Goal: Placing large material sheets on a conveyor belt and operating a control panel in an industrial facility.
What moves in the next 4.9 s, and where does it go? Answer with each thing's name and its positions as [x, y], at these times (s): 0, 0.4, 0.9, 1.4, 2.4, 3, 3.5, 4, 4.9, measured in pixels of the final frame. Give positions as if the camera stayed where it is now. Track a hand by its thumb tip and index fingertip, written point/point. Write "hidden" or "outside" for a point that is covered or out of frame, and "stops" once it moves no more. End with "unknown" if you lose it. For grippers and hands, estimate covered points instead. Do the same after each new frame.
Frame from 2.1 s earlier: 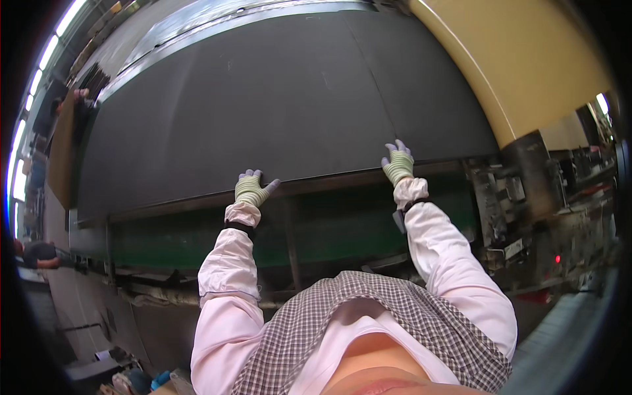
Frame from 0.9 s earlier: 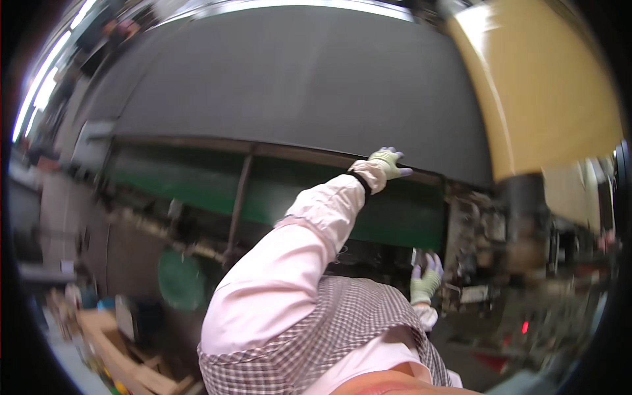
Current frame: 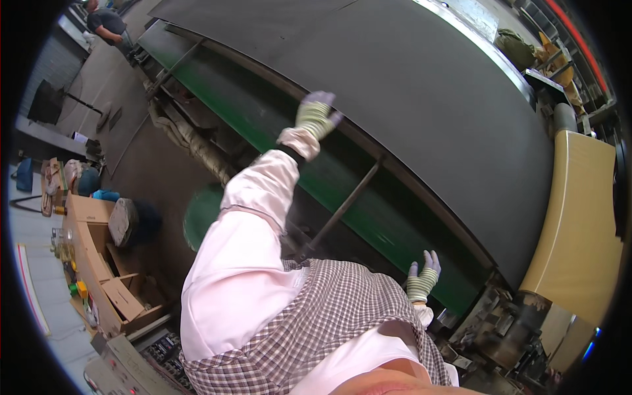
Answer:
large black sheet: [434, 128] [424, 109] [468, 143] [503, 143] hidden hidden hidden hidden hidden
large black sheet: [252, 22] [272, 22] [313, 30] [347, 45] [403, 67] [388, 58] [465, 113] [480, 142] [488, 146]
left hand: [340, 115]/[333, 95] [313, 89]/[296, 70] [360, 121]/[356, 108] [315, 93]/[300, 83] [353, 110]/[342, 94] [413, 154]/[400, 139] [381, 96]/[375, 83] [391, 119]/[383, 108] [434, 161]/[431, 150]
right hand: [416, 265]/[427, 253] [397, 205]/[403, 186] [364, 127]/[374, 115] [424, 183]/[434, 168] [482, 241]/[490, 229] [440, 244]/[453, 230] [431, 295]/[446, 295] [449, 388]/outside [474, 388]/[473, 392]

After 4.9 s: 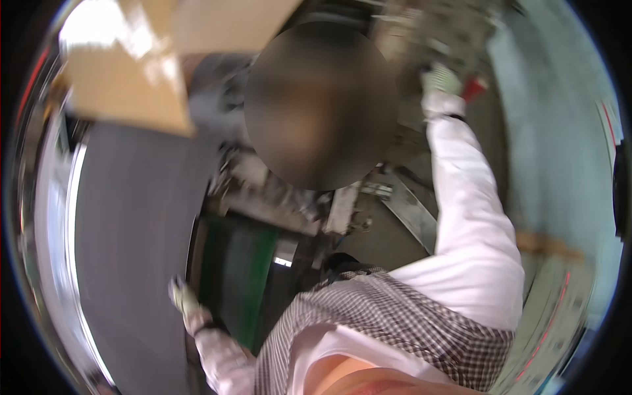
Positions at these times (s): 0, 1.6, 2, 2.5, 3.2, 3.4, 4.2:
large black sheet: [133, 242] [134, 186] [134, 186] hidden hidden hidden hidden
large black sheet: hidden [141, 334] [137, 335] [133, 335] [129, 305] [132, 296] [133, 251]
left hand: [179, 277]/[173, 277] [180, 286]/[167, 288] [183, 336]/[184, 342] [177, 346]/[174, 352] [183, 306]/[176, 312] [185, 293]/[179, 301] [181, 285]/[172, 286]
right hand: [427, 72]/[434, 68] [437, 64]/[449, 51] [419, 158]/[430, 142] [393, 166]/[400, 149] [426, 164]/[436, 153] [444, 173]/[454, 163] [432, 118]/[438, 108]

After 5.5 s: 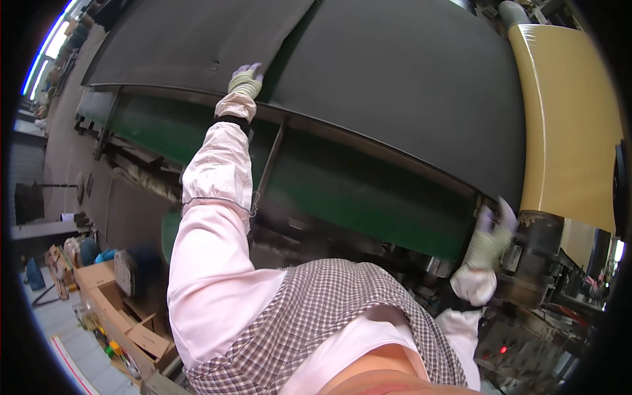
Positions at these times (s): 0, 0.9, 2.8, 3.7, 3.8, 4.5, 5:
large black sheet: [405, 84] [447, 83] hidden hidden hidden hidden hidden
large black sheet: [193, 39] [235, 41] [358, 37] [274, 31] [269, 30] [259, 31] [269, 35]
large black sheet: hidden hidden hidden [85, 66] [85, 66] [85, 66] [124, 63]
left hand: [261, 77]/[259, 64] [232, 84]/[223, 74] [327, 122]/[321, 94] [290, 102]/[279, 95] [293, 104]/[284, 97] [198, 77]/[194, 70] [191, 84]/[173, 72]
right hand: [489, 210]/[500, 201] [371, 130]/[379, 111] [430, 138]/[432, 134] [395, 125]/[403, 119] [378, 118]/[384, 109] [363, 123]/[373, 107] [232, 85]/[229, 69]

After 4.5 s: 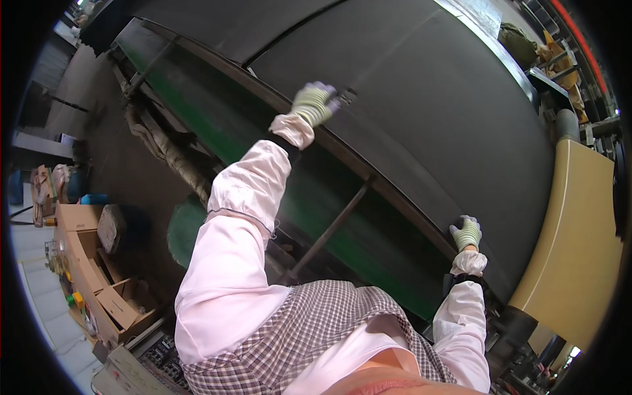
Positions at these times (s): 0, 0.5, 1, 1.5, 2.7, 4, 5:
large black sheet: [434, 118] [438, 127] [467, 148] [487, 159] [511, 215] hidden hidden
large black sheet: [222, 20] [253, 31] [306, 25] [320, 51] [398, 105] [493, 196] [482, 156]
left hand: [331, 102]/[326, 89] [313, 100]/[292, 69] [329, 119]/[327, 96] [305, 97]/[295, 79] [338, 145]/[330, 125] [448, 236]/[450, 210] [416, 175]/[417, 157]
right hand: [450, 229]/[461, 218] [375, 147]/[380, 127] [339, 130]/[353, 115] [389, 170]/[402, 154] [442, 225]/[458, 214] [480, 367]/[483, 366] [468, 390]/[468, 394]

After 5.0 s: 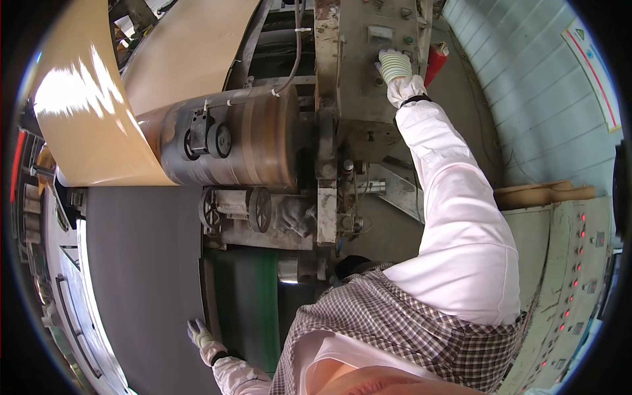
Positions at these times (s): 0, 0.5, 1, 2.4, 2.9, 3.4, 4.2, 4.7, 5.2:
large black sheet: [143, 276] [140, 276] [149, 303] [139, 256] [146, 208] hidden hidden hidden hidden
large black sheet: hidden hidden outside outside [169, 367] [158, 328] [145, 287] [145, 285] [155, 316]
left hand: [197, 320]/[187, 321] [198, 327]/[189, 329] [196, 301]/[191, 301] outside [227, 390]/[223, 394] [213, 356]/[209, 359] [201, 342]/[195, 346] [203, 346]/[196, 352] [202, 335]/[188, 339]
right hand: [376, 65]/[382, 57] [376, 64]/[384, 56] [390, 60]/[400, 53] [199, 298]/[185, 282] [193, 240]/[182, 220] [204, 256]/[193, 248] [381, 71]/[386, 59] [383, 67]/[390, 58] [385, 61]/[391, 51]

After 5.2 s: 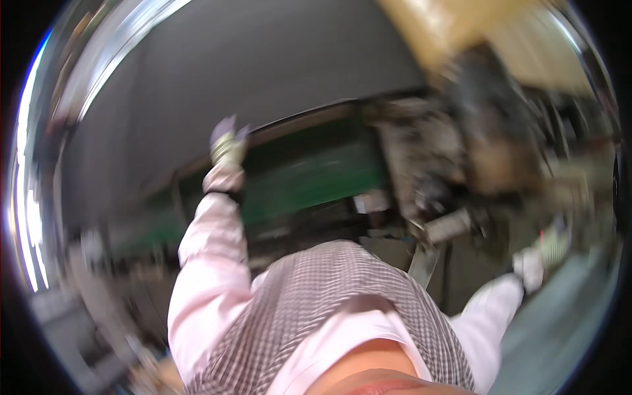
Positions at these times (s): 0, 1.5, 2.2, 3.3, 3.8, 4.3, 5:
large black sheet: [262, 69] [301, 38] [401, 37] hidden hidden hidden hidden
large black sheet: [97, 163] [151, 122] [184, 100] [136, 145] [123, 160] [110, 173] [126, 141]
large black sheet: hidden hidden hidden [77, 228] [77, 228] [85, 212] [98, 183]
left hand: [252, 127]/[238, 114] [167, 164]/[158, 161] [199, 171]/[189, 168] [198, 158]/[189, 155] [137, 190]/[120, 194] [162, 176]/[150, 177] [143, 196]/[137, 194]
right hand: [564, 224]/[569, 226] [278, 120]/[292, 95] [392, 77]/[393, 71] [274, 113]/[268, 101] [203, 156]/[202, 145] [157, 173]/[156, 159] [192, 154]/[193, 137]

